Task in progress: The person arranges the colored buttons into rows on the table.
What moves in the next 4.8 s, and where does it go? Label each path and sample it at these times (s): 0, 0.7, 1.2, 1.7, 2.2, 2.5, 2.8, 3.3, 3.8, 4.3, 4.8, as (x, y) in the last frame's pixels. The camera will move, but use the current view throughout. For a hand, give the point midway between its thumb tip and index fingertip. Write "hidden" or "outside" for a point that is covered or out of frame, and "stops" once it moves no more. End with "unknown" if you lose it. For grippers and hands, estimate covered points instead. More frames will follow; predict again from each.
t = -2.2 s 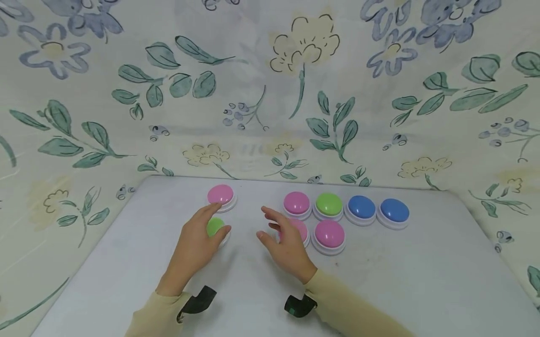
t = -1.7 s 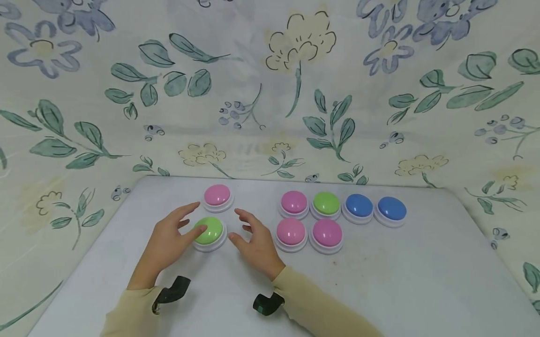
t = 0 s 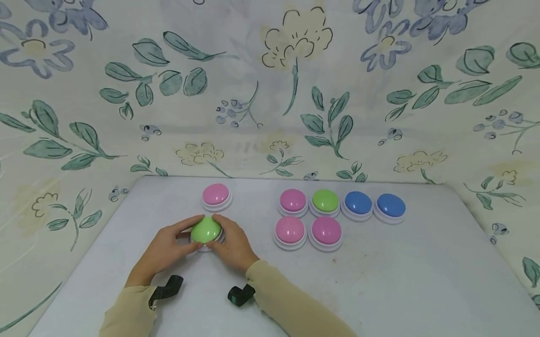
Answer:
green push button: (207, 232) (210, 229) (217, 225) (229, 224) (244, 224) (254, 226) (270, 226) (290, 229) (311, 230) (331, 234) (344, 235)
left hand: (191, 229) (195, 225) (200, 223) (210, 222) (225, 224) (236, 226) (252, 225) (271, 227) (293, 229) (312, 231) (326, 232)
right hand: (199, 227) (203, 222) (211, 221) (221, 221) (236, 222) (245, 224) (261, 225) (280, 226) (302, 229) (321, 232) (334, 232)

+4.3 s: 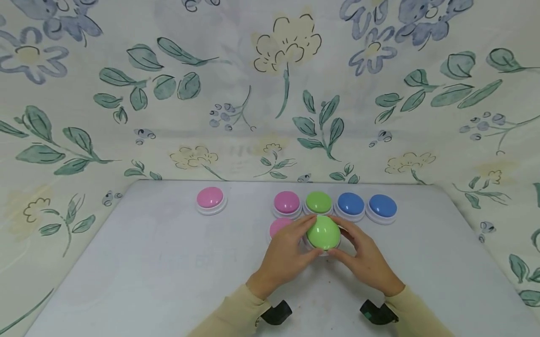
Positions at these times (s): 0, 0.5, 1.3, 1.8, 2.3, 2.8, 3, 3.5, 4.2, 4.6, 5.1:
green push button: (323, 234) (336, 234) (352, 232) (360, 229) (361, 230) (359, 232) (357, 233) (357, 232) (356, 235) stops
left hand: (305, 232) (319, 232) (335, 228) (341, 226) (343, 227) (341, 231) (339, 232) (339, 231) (338, 234) (337, 232) (333, 223)
right hand: (314, 232) (327, 232) (342, 228) (350, 227) (350, 227) (348, 230) (346, 231) (345, 230) (345, 231) (345, 231) (348, 226)

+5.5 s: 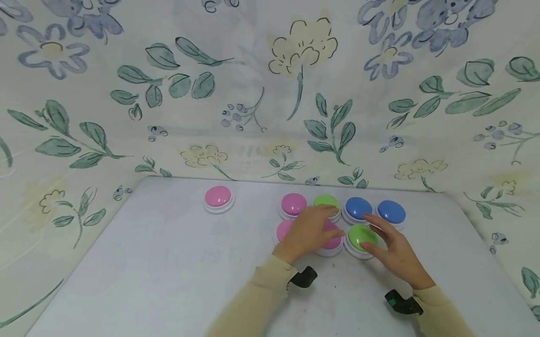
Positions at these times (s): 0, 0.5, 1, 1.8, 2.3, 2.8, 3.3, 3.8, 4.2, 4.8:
left hand: (326, 220) (293, 208) (267, 196) (224, 183) (205, 185) (197, 191) (199, 196) stops
right hand: (345, 228) (315, 222) (286, 212) (248, 196) (230, 193) (221, 192) (213, 194) stops

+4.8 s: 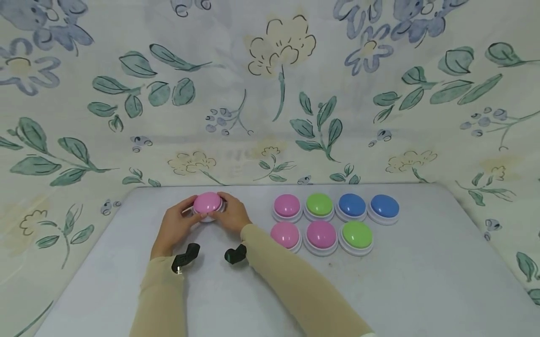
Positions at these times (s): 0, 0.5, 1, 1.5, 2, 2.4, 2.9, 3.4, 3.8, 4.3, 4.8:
pink push button: (208, 205) (209, 199) (216, 194) (227, 190) (245, 191) (264, 194) (291, 201) (309, 209) (326, 215) (346, 222) (363, 228)
left hand: (189, 204) (191, 198) (199, 193) (210, 188) (228, 189) (247, 192) (273, 200) (291, 208) (307, 213) (327, 220) (344, 226)
right hand: (202, 201) (203, 196) (210, 192) (221, 188) (239, 189) (257, 192) (284, 201) (302, 208) (318, 215) (338, 222) (355, 227)

